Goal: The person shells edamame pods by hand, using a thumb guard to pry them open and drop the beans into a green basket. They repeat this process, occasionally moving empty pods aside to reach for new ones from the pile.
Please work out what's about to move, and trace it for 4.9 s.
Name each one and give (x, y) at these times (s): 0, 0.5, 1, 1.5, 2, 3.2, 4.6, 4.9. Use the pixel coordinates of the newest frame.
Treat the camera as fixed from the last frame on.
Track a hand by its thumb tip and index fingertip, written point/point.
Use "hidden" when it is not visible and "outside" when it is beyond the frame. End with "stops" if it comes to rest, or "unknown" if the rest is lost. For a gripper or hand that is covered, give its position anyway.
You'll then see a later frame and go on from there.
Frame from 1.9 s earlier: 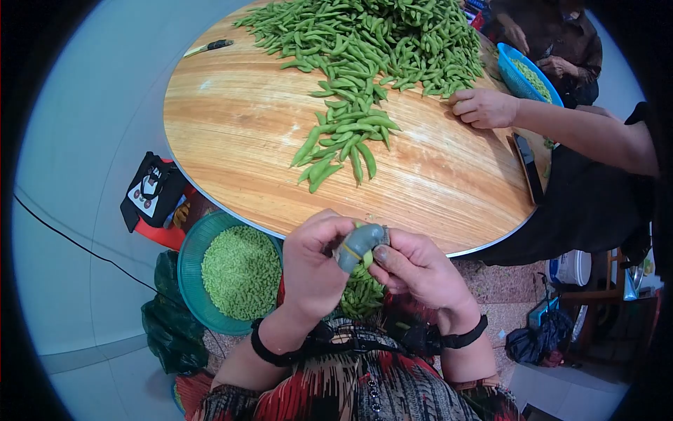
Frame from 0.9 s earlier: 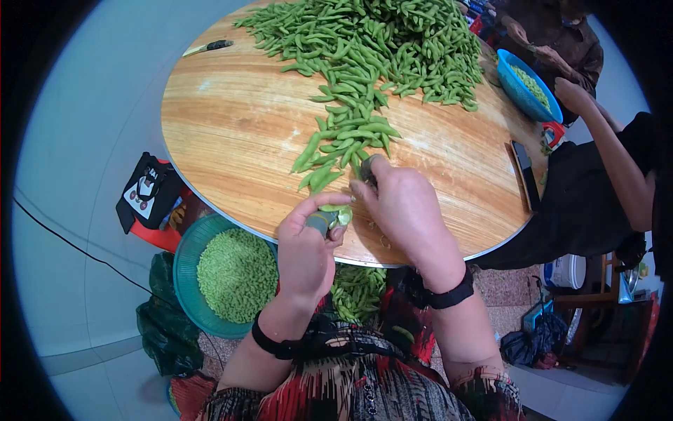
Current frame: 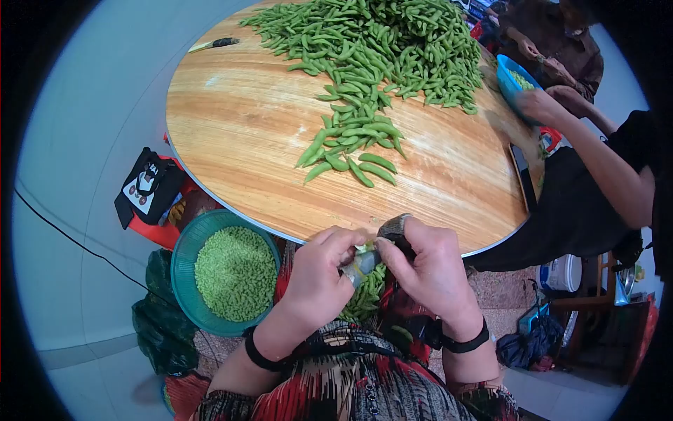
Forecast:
green edamame pod: (360, 174) (360, 174) (366, 217) (376, 229) (380, 206) (371, 215) (404, 198) hidden
green edamame pod: hidden hidden (376, 193) (376, 193) (376, 193) (376, 193) (374, 227) (359, 224)
left hand: (362, 261)/(362, 235) (330, 221)/(336, 197) (351, 207)/(362, 207) (377, 225)/(379, 219) (370, 229)/(378, 192) (367, 230)/(367, 216) (366, 247)/(374, 219) (359, 244)/(359, 229)
right hand: (383, 245)/(394, 243) (365, 199)/(380, 196) (388, 232)/(382, 251) (389, 239)/(384, 254) (388, 214)/(396, 219) (380, 243)/(399, 243) (390, 232)/(378, 242) (387, 249)/(381, 270)

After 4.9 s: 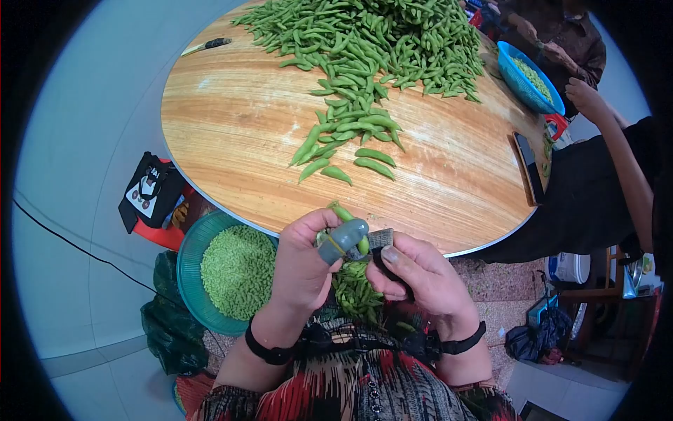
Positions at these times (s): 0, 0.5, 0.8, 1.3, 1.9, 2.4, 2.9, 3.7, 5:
green edamame pod: (352, 224) (362, 226) (367, 216) (377, 199) (397, 238) (362, 221) (368, 244) (368, 241) hidden
green edamame pod: (336, 174) (336, 174) (336, 174) (336, 174) (336, 174) (336, 174) (336, 174) (335, 173) (355, 265)
left hand: (353, 245)/(353, 229) (380, 250)/(375, 228) (368, 245)/(367, 212) (364, 245)/(374, 206) (370, 259)/(381, 239) (362, 222)/(357, 201) (365, 239)/(364, 223) (243, 276)/(241, 268) (344, 258)/(351, 247)
right hand: (382, 250)/(377, 271) (381, 248)/(380, 265) (383, 242)/(378, 260) (384, 224)/(382, 227) (397, 224)/(388, 220) (362, 259)/(381, 261) (377, 232)/(379, 233) (351, 185)/(364, 184) (363, 260)/(357, 275)

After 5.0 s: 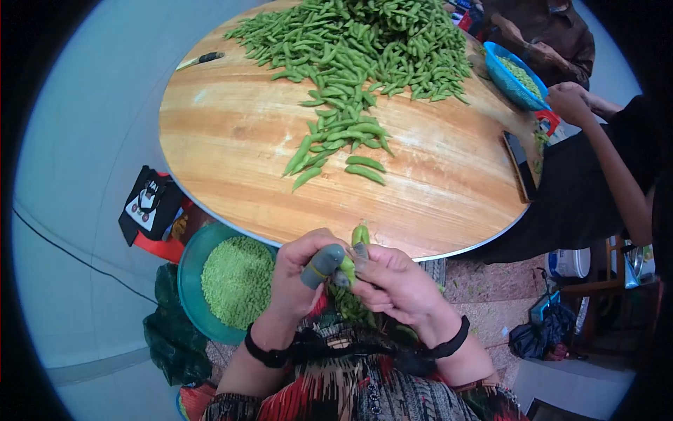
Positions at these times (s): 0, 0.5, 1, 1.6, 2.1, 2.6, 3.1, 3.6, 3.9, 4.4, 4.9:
green edamame pod: (306, 177) (304, 174) (369, 247) (365, 239) (351, 224) (367, 257) hidden hidden hidden hidden hidden
green edamame pod: (365, 173) (365, 173) (365, 173) (365, 173) (365, 173) (352, 170) (365, 235) (365, 240) (366, 246) (342, 232) (367, 243)
green edamame pod: (366, 162) (366, 162) (366, 162) (366, 162) (366, 162) (366, 162) (366, 162) (366, 162) (366, 162) (366, 162) (386, 175)
left hand: (335, 261)/(342, 250) (330, 280)/(350, 253) (367, 259)/(372, 217) (351, 238)/(349, 237) (353, 237)/(357, 225) (357, 264)/(367, 233) (342, 243)/(348, 226) (352, 251)/(354, 238) (352, 273)/(356, 254) (336, 242)/(335, 214) (350, 239)/(362, 217)
right hand: (355, 262)/(350, 277) (313, 188)/(319, 180) (376, 230)/(371, 242) (374, 251)/(376, 273) (370, 230)/(370, 250) (359, 180)/(364, 173) (384, 245)/(379, 267) (378, 252)/(374, 275) (378, 256)/(372, 274) (351, 221)/(355, 242) (404, 189)/(411, 191)

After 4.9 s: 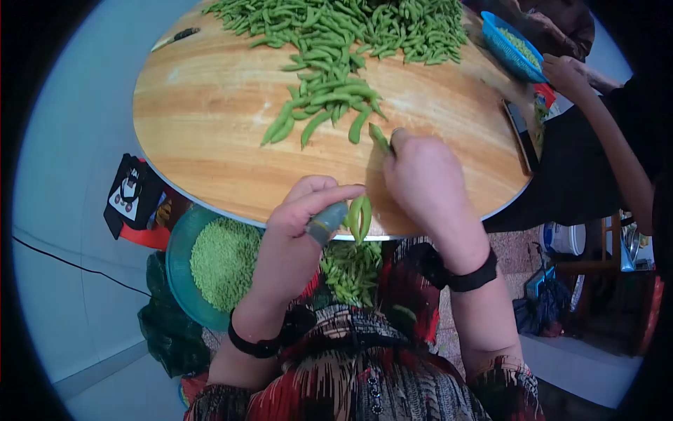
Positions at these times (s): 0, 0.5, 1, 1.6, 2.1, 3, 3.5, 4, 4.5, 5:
green edamame pod: (380, 139) (364, 204) (376, 178) (354, 130) (385, 154) (395, 213) (383, 165) (367, 166) (391, 205) (339, 161)
left hand: (339, 214)/(353, 189) (347, 190)/(363, 185) (359, 191)/(367, 185) (344, 157)/(348, 137) (353, 177)/(333, 138) (367, 211)/(365, 170) (355, 199)/(358, 182) (354, 204)/(352, 192) (359, 228)/(357, 206) (330, 195)/(328, 173)
right hand: (399, 156)/(407, 158) (392, 214)/(385, 239) (385, 201)/(380, 219) (363, 171)/(367, 182) (372, 175)/(387, 170) (396, 228)/(394, 238) (383, 217)/(383, 233) (375, 211)/(380, 225) (381, 215)/(374, 228) (352, 200)/(355, 218)

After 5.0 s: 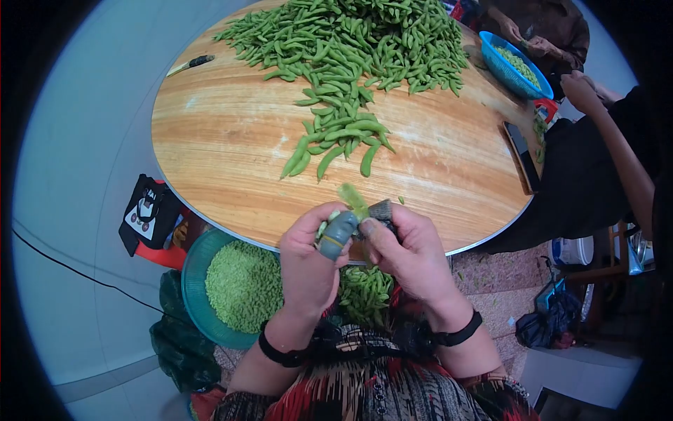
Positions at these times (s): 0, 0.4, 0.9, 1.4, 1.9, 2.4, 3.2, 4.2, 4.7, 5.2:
green edamame pod: (354, 203) (379, 252) hidden hidden hidden hidden hidden hidden hidden hidden
green edamame pod: (368, 160) (370, 162) (370, 221) (366, 211) (379, 221) (379, 237) (378, 237) (371, 246) hidden hidden
green edamame pod: hidden hidden (360, 166) (360, 166) (360, 166) (360, 166) (360, 166) (354, 195) (370, 221) (372, 222)
left hand: (345, 227)/(343, 208) (359, 254)/(377, 232) (371, 221)/(377, 215) (383, 229)/(377, 208) (373, 235)/(381, 191) (371, 237)/(388, 184) (368, 241)/(373, 218) (243, 275)/(240, 253) (369, 221)/(374, 203) (366, 216)/(372, 205)
right hand: (365, 231)/(368, 247) (387, 174)/(396, 175) (399, 239)/(397, 260) (392, 228)/(394, 241) (391, 214)/(395, 210) (390, 200)/(388, 204) (386, 209)/(383, 210) (380, 202)/(391, 199) (377, 237)/(377, 237) (385, 219)/(380, 235)

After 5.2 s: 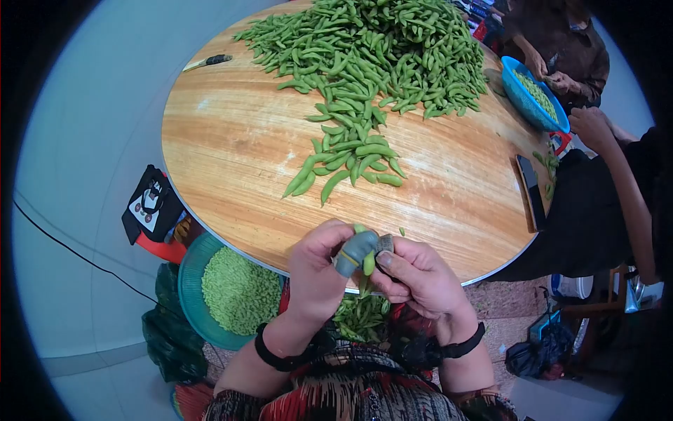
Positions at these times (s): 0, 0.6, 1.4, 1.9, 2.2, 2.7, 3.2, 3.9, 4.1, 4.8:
green edamame pod: (368, 256) (364, 212) (368, 281) hidden hidden hidden hidden hidden hidden hidden
green edamame pod: hidden hidden (372, 246) (349, 238) (348, 244) (303, 241) (303, 223) hidden hidden hidden
green edamame pod: (331, 184) (331, 184) (331, 184) (331, 184) (331, 184) (331, 184) (307, 179) (313, 188) (321, 230) (350, 269)
left hand: (363, 251)/(370, 239) (375, 227)/(375, 207) (356, 252)/(364, 214) (356, 248)/(359, 237) (360, 261)/(362, 253) (305, 246)/(300, 227) (302, 233)/(310, 214) (307, 258)/(316, 238) (313, 243)/(325, 227) (350, 272)/(352, 258)
right hand: (381, 256)/(374, 271) (383, 221)/(381, 232) (393, 236)/(394, 242) (383, 257)/(373, 279) (381, 260)/(371, 279) (334, 243)/(340, 267) (321, 195)/(333, 184) (325, 199)/(335, 191) (335, 242)/(348, 251) (363, 274)/(364, 292)

